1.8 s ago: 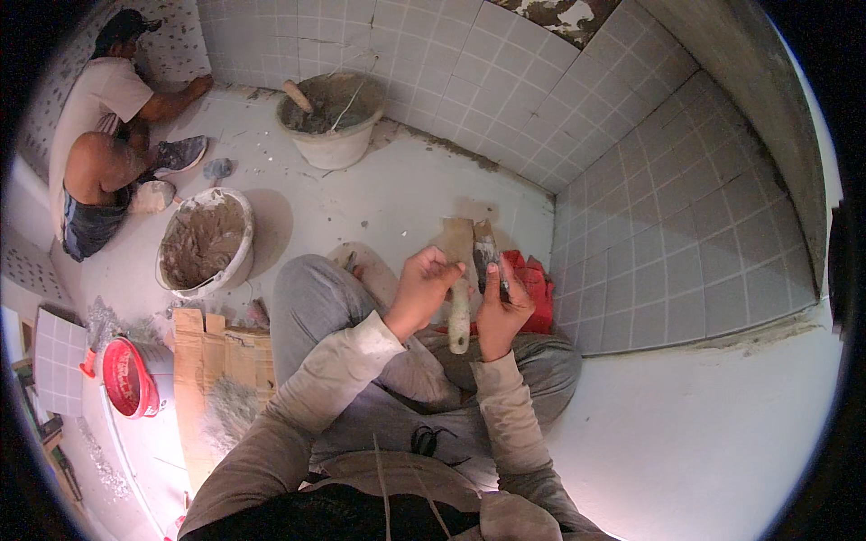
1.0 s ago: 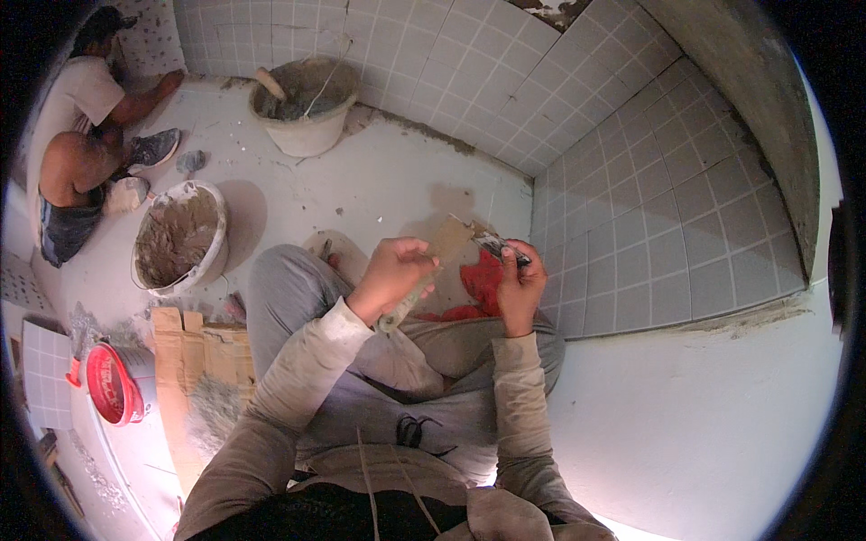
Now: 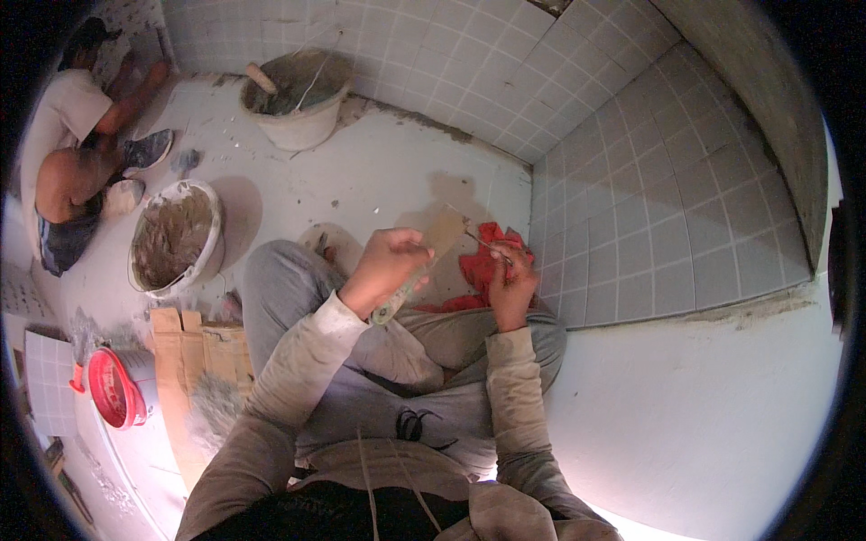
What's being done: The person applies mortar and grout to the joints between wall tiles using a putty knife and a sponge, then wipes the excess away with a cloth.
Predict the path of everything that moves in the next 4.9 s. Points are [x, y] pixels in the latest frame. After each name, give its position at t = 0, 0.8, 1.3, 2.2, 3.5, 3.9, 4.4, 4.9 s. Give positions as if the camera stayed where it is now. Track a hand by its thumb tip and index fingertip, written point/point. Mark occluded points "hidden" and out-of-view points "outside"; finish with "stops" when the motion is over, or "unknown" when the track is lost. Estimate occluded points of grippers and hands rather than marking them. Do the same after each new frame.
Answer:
putty knife with pale green handle: [419, 269] [690, 168] [710, 151] [758, 172] [731, 172] [718, 211] [289, 223] [170, 231]
wide metal scraper with dark grip: [487, 245] [489, 276] [488, 278] [484, 269] [484, 268] [481, 268] [506, 272] [507, 269]
left hand: [431, 251]/[430, 246] [696, 137]/[695, 147] [718, 117]/[701, 110] [752, 150]/[759, 145] [744, 128]/[752, 132] [728, 179]/[728, 176] [286, 206]/[288, 200] [184, 248]/[182, 246]
right hand: [500, 254]/[499, 247] [495, 268]/[499, 266] [493, 265]/[494, 263] [493, 260]/[493, 259] [495, 260]/[494, 257] [490, 260]/[491, 257] [522, 268]/[520, 256] [513, 266]/[515, 258]

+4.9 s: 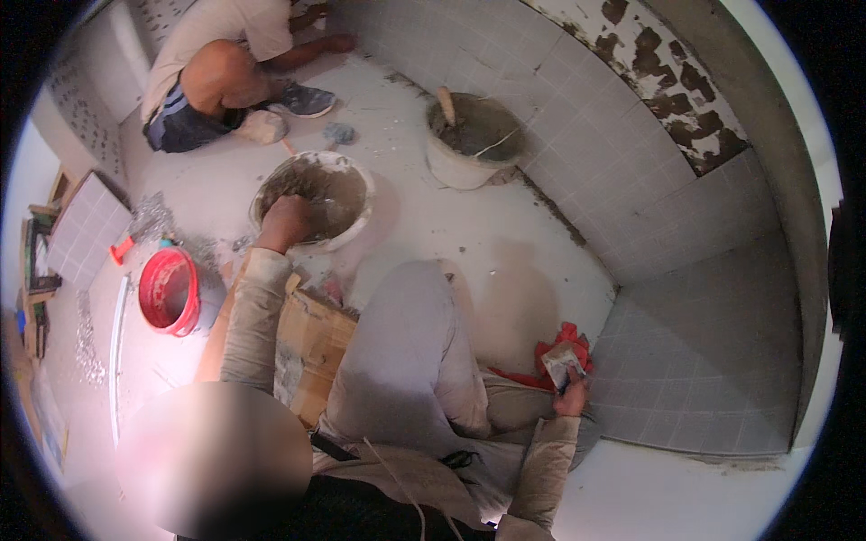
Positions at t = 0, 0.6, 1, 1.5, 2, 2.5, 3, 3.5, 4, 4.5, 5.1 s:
putty knife with pale green handle: [300, 196] [293, 229] stops
wide metal scraper with dark grip: [563, 365] [560, 351] [542, 329] [501, 305] [505, 226] [563, 140] [516, 123] [482, 136] [487, 132] [487, 131] [494, 140]
left hand: [304, 217]/[301, 214] [434, 288]/[433, 276] [521, 351]/[519, 337] [483, 324]/[485, 334] [484, 241]/[494, 247] [487, 256]/[483, 247] [401, 274]/[397, 271] [414, 285]/[397, 269] stops
right hand: [569, 365]/[573, 359] [566, 351]/[572, 342] [536, 339]/[543, 339] [487, 341]/[491, 321] [499, 244]/[507, 235] [566, 141]/[568, 138] [517, 119]/[519, 111] [496, 130]/[491, 128] [496, 126]/[488, 121] [494, 127]/[487, 119] [502, 135]/[494, 129]

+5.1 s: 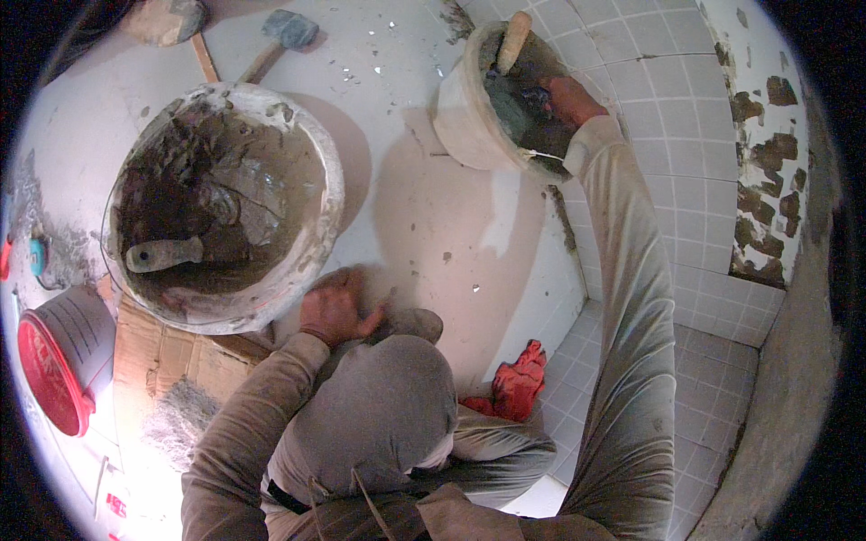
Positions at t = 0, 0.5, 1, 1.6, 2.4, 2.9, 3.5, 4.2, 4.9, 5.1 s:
wide metal scraper with dark grip: [533, 101] [538, 113] [544, 124] [536, 130] [528, 137] [528, 144] [545, 119] [624, 312] [555, 409] [554, 417]
cream bucket with wire handle: [503, 99] [507, 104] [508, 109] [515, 115] [519, 111] [520, 111] [521, 109] [530, 113] stops
left hand: [383, 306]/[357, 274] [380, 304]/[356, 267] [378, 298]/[357, 268] [543, 171]/[531, 178] [523, 166]/[515, 172] [525, 169]/[514, 175] [525, 166]/[512, 172] [584, 345]/[589, 339] [547, 413]/[550, 410] [546, 431]/[542, 426]
right hand: [548, 100]/[538, 87] [551, 118]/[538, 96] [550, 131]/[545, 110] [550, 138]/[539, 115] [527, 154]/[523, 134] [531, 146]/[531, 130] [558, 115]/[557, 106] [619, 332]/[620, 320] [540, 438]/[542, 424] [546, 426]/[542, 418]

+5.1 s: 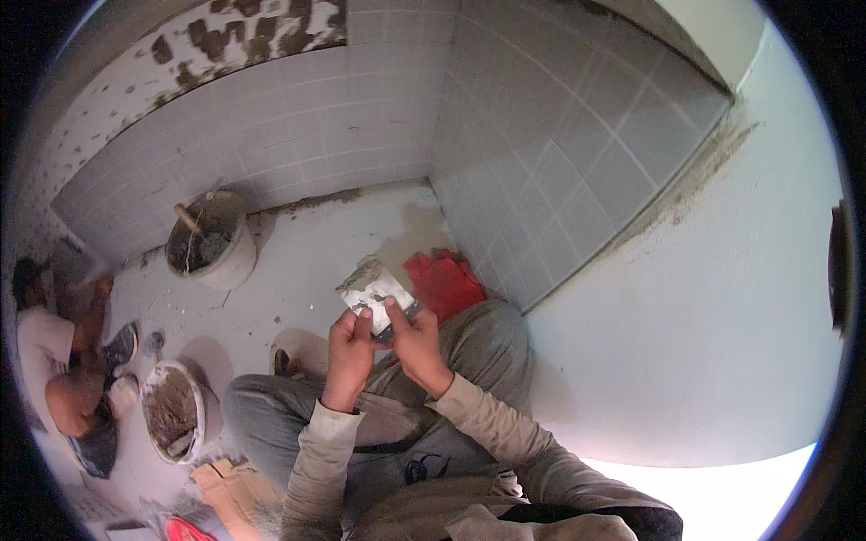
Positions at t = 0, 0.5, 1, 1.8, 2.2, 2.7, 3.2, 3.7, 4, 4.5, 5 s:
wide metal scraper with dark grip: [377, 295] [430, 265] [435, 265] [427, 268] [427, 271] [402, 280] [396, 283] [388, 286] stops
left hand: [373, 312]/[380, 311] [411, 258]/[403, 241] [419, 256]/[413, 244] [409, 259]/[407, 252] [419, 240]/[413, 241] [507, 5]/outside outside outside outside [511, 8]/outside [538, 18]/[558, 4]
right hand: [390, 304]/[387, 303] [437, 264]/[431, 264] [440, 263]/[433, 265] [432, 269]/[426, 276] [434, 273]/[430, 272] [412, 277]/[410, 283] [402, 282]/[403, 284] [398, 284]/[400, 282] [395, 284]/[396, 285] stops

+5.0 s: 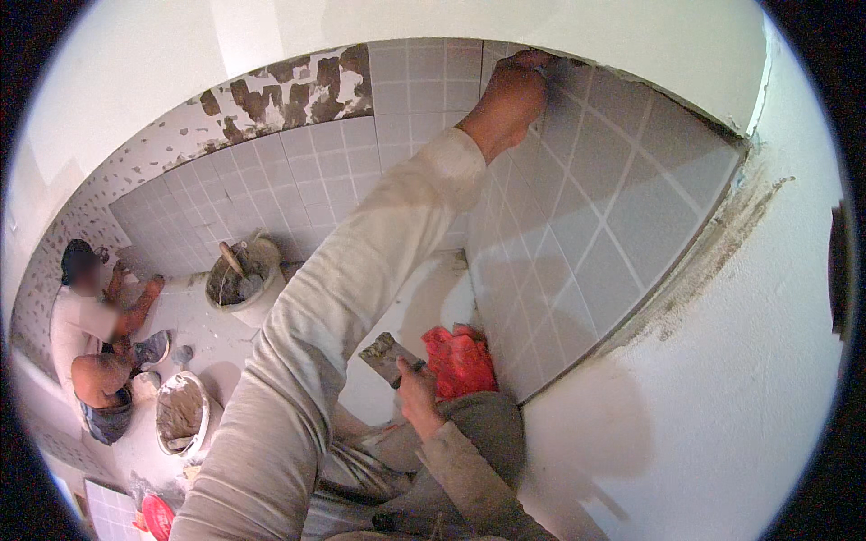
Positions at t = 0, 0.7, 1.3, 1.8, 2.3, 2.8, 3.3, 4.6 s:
wide metal scraper with dark grip: [390, 360] [392, 360] [391, 359] [392, 358] [395, 361] [391, 360] [390, 359] [405, 371]
left hand: [540, 87]/[562, 66] [536, 75]/[549, 45] [563, 94]/[575, 73] [518, 104]/[527, 103] [557, 84]/[566, 65] [563, 76]/[577, 53] [579, 79]/[589, 52] [553, 113]/[554, 77]

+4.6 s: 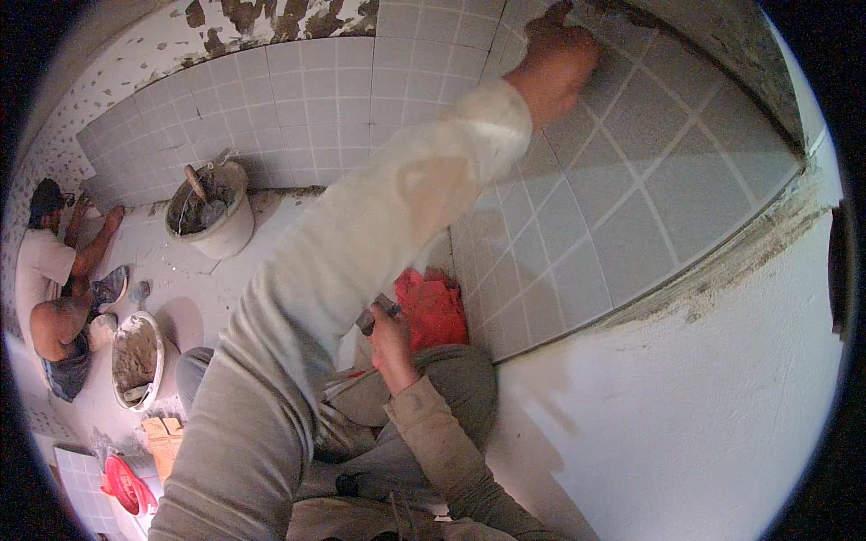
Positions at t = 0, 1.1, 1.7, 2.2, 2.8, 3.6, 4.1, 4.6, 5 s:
left hand: [589, 61]/[595, 29] [600, 16]/[615, 2] [627, 53]/[647, 34] outside [565, 182]/[589, 118] [301, 323]/[332, 293] [309, 327]/[336, 302] [320, 324]/[334, 307] [321, 324]/[331, 310]
right hand: [371, 302]/[371, 301] [370, 300]/[368, 303] [370, 300]/[368, 303] [365, 299]/[366, 297] [375, 299]/[374, 296] [391, 303]/[391, 299] [381, 310]/[381, 309] [380, 308]/[377, 307] [377, 312]/[372, 313]

